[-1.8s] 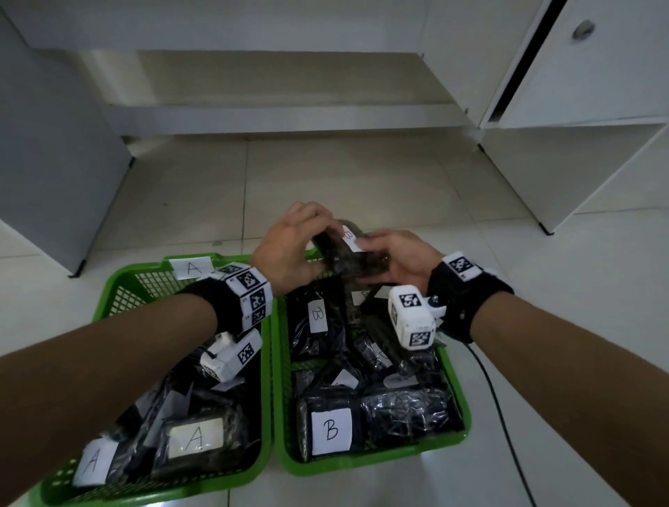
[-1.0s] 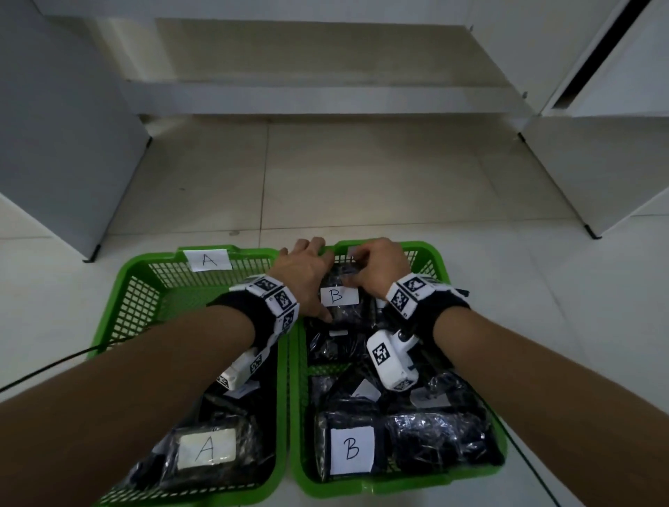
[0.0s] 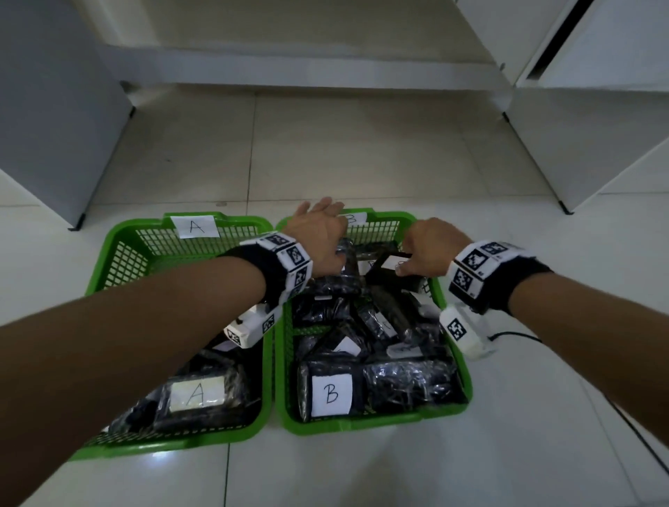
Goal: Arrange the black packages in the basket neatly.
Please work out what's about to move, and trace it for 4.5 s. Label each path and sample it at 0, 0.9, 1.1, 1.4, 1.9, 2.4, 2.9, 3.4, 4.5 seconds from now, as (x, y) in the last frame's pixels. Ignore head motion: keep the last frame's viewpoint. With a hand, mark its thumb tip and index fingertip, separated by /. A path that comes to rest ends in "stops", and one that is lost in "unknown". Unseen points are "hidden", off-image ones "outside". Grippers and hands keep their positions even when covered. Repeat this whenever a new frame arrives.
black package in crinkled wrap, B label: (340, 272) (371, 273) (378, 274) (362, 262) (349, 257) (352, 272) (355, 293) stops
flat black package, B label: (392, 267) (392, 232) (392, 229) (393, 244) (371, 255) (382, 260) stops
shiny plastic-wrapped package, B label: (395, 312) (395, 312) (395, 312) (395, 312) (395, 312) (406, 315) (398, 316) (408, 293) (335, 254)
left hand: (345, 259)/(342, 230) (356, 242)/(356, 242) (355, 253)/(356, 249) (334, 281)/(339, 260) (324, 284)/(335, 259) (343, 280)/(346, 265) (340, 286)/(367, 253) (340, 282)/(361, 274) (311, 263)/(316, 238)
right hand: (397, 273)/(416, 258) (406, 250)/(398, 232) (408, 227)/(421, 209) (405, 248)/(413, 236) (375, 255)/(388, 245) (379, 294)/(408, 284) (404, 283)/(421, 294) (419, 286)/(418, 285) (403, 318)/(413, 300)

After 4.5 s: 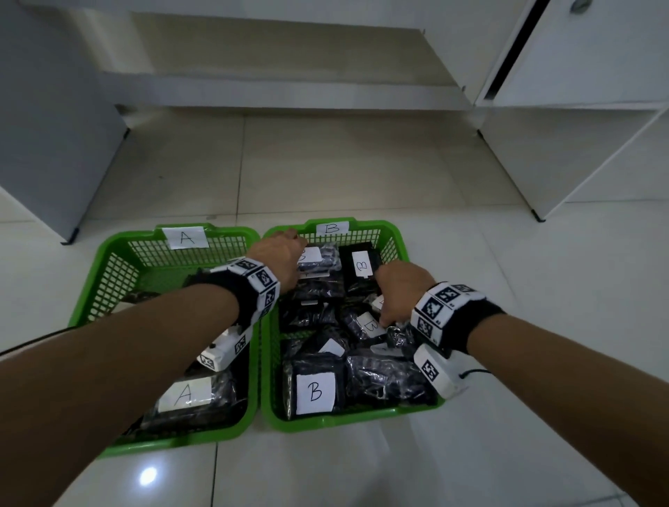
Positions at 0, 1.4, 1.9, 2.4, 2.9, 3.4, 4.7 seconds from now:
black package in crinkled wrap, B label: (318, 286) (324, 260) (305, 268) (320, 272) (339, 279) (318, 280) (318, 280)
shiny plastic-wrapped package, B label: (317, 258) (306, 242) (309, 240) (324, 247) (324, 247) (324, 247) hidden
thick oblong black package, B label: (310, 314) (310, 314) (310, 314) (310, 314) (310, 314) (324, 312) (337, 232)
left hand: (296, 269)/(300, 246) (285, 240)/(292, 235) (305, 286)/(301, 247) (312, 283)/(318, 243) (333, 284)/(326, 262) (328, 296)/(332, 291) (331, 244)/(327, 243)
right hand: (384, 319)/(391, 300) (332, 276)/(331, 253) (320, 277)/(327, 271) (373, 282)/(373, 279) (372, 319)/(377, 307) (366, 333)/(376, 320) (396, 297)/(382, 280)

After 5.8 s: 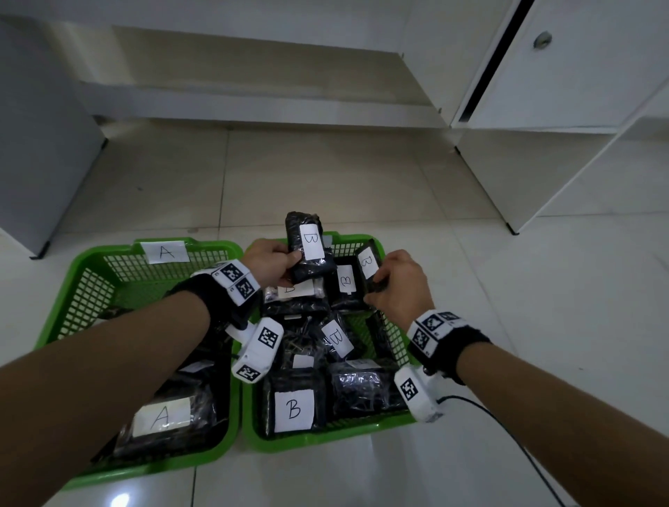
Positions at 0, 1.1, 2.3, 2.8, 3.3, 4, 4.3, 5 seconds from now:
flat black package, B label: (346, 281) (346, 281) (346, 281) (339, 273) (365, 265) (354, 272) (361, 278) (350, 275)
thick oblong black package, B label: (308, 248) (306, 260) hidden hidden (288, 269) (288, 269) (288, 269) hidden
slim black packet, B label: (369, 264) (366, 268) (324, 240) (313, 248) (323, 236) (306, 239) (309, 242) (309, 246)
left hand: (300, 256)/(298, 260) (297, 266)/(296, 272) (336, 239)/(326, 238) (320, 249)/(310, 237) (327, 229)/(323, 232) (311, 233)/(305, 230) (315, 236)/(309, 234) (315, 239)/(309, 237)
right hand: (364, 298)/(376, 283) (381, 286)/(379, 288) (340, 275)/(340, 264) (333, 292)/(354, 268) (373, 256)/(362, 245) (353, 284)/(358, 278) (358, 286)/(365, 275) (343, 281)/(353, 273)

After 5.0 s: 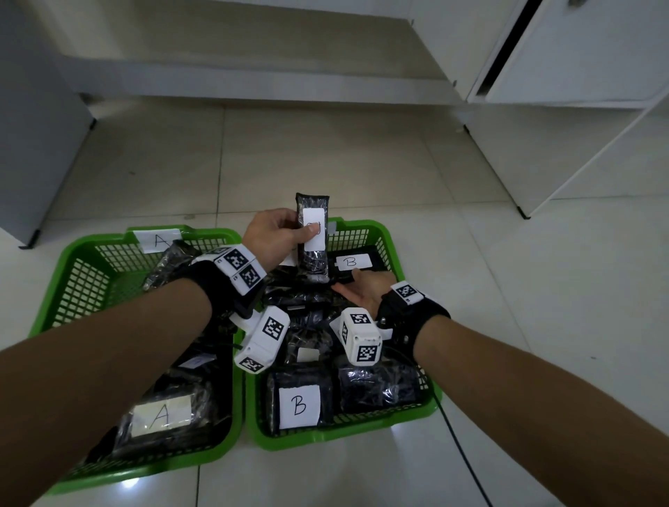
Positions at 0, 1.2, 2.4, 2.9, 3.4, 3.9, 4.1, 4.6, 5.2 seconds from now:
thick oblong black package, B label: hidden hidden (300, 251) (299, 255) (297, 255) (297, 257) (293, 255) (293, 255) (295, 267)
slim black packet, B label: (313, 234) (321, 247) hidden (350, 286) (350, 285) (347, 289) (347, 291) (368, 307) (368, 307)
large glossy black package, B label: (377, 385) (377, 385) (377, 385) (377, 385) (377, 385) (377, 385) (377, 385) (377, 385) (365, 361)
left hand: (319, 226)/(312, 224) (320, 249)/(315, 240) (314, 265)/(310, 224) (310, 270)/(311, 227) (309, 274)/(312, 230) (309, 274)/(311, 230) (307, 269)/(308, 224) (309, 250)/(305, 232) (369, 324)/(355, 319)
right hand: (348, 270)/(357, 261) (345, 274)/(339, 261) (370, 286)/(368, 268) (373, 296)/(365, 284) (359, 299)/(363, 280) (362, 297)/(360, 282) (360, 302)/(357, 280) (362, 318)/(371, 314) (378, 378)/(365, 331)

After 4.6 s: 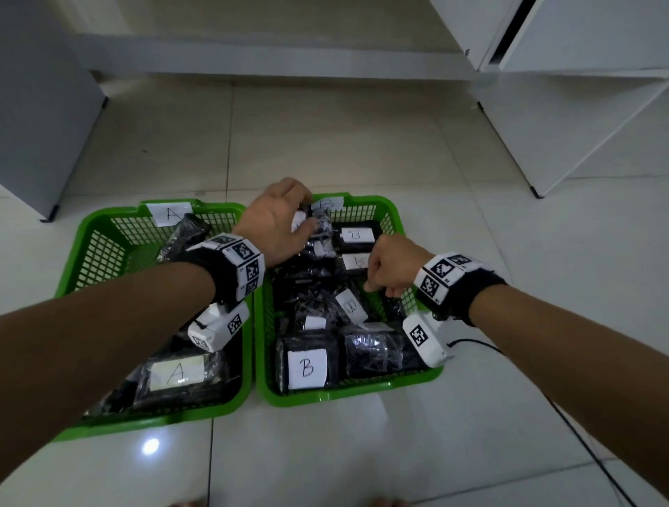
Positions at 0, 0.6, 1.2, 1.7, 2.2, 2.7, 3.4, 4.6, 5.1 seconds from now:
large glossy black package, B label: (376, 350) (366, 321) (333, 247) (335, 253) (342, 250) (376, 282) (376, 288) (368, 289) (365, 290)
thin black pouch, B label: (394, 308) hidden hidden hidden hidden (436, 288) (427, 296) (423, 293) (383, 263)
left hand: (316, 221)/(312, 204) (374, 292)/(361, 289) (327, 282)/(311, 223) (332, 290)/(316, 226) (342, 277)/(321, 224) (365, 305)/(356, 261) (366, 319)/(369, 267) (356, 311)/(359, 263) (355, 254)/(347, 255)
right hand: (367, 290)/(377, 286) (382, 344)/(370, 301) (353, 321)/(361, 301) (388, 309)/(395, 308) (379, 310)/(386, 288) (422, 281)/(434, 283) (421, 294)/(416, 289) (419, 291)/(418, 273) (379, 262)/(383, 239)

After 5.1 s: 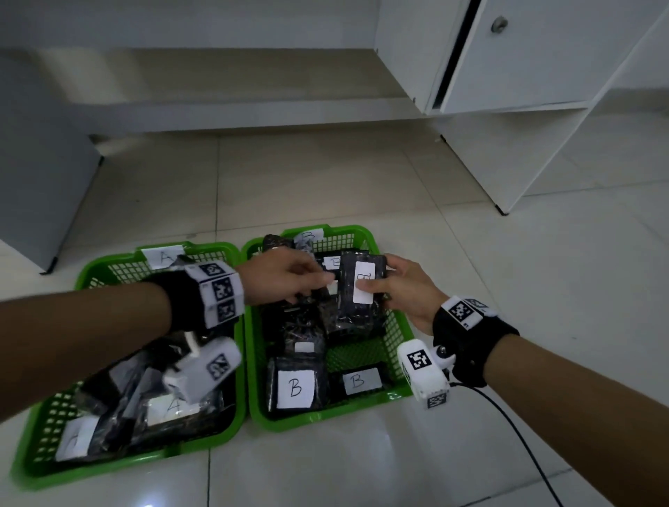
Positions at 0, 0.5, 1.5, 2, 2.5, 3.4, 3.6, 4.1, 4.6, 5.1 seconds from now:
thick oblong black package, B label: (276, 245) (276, 245) (276, 245) (276, 245) (278, 250) (282, 257) (280, 262) stops
small narrow black packet, B label: hidden (300, 247) (269, 225) (279, 229) (309, 217) (336, 277) (333, 279) (328, 286) hidden hidden
thin black pouch, B label: (361, 286) (354, 260) (337, 260) (335, 263) (337, 261) hidden hidden hidden hidden hidden
left hand: (332, 279)/(326, 281) (288, 257)/(291, 247) (261, 209)/(283, 236) (269, 213)/(297, 226) (314, 223)/(312, 215) (290, 277)/(294, 232) (290, 277)/(298, 243) (289, 279)/(299, 245) (291, 280)/(300, 245) (287, 282)/(293, 241)
right hand: (357, 286)/(359, 265) (370, 259)/(368, 255) (333, 262)/(337, 250) (343, 268)/(328, 255) (318, 244)/(318, 217) (331, 289)/(323, 266) (330, 283)/(324, 271) (335, 280)/(322, 275) (333, 287)/(327, 289) (326, 290)/(325, 282)

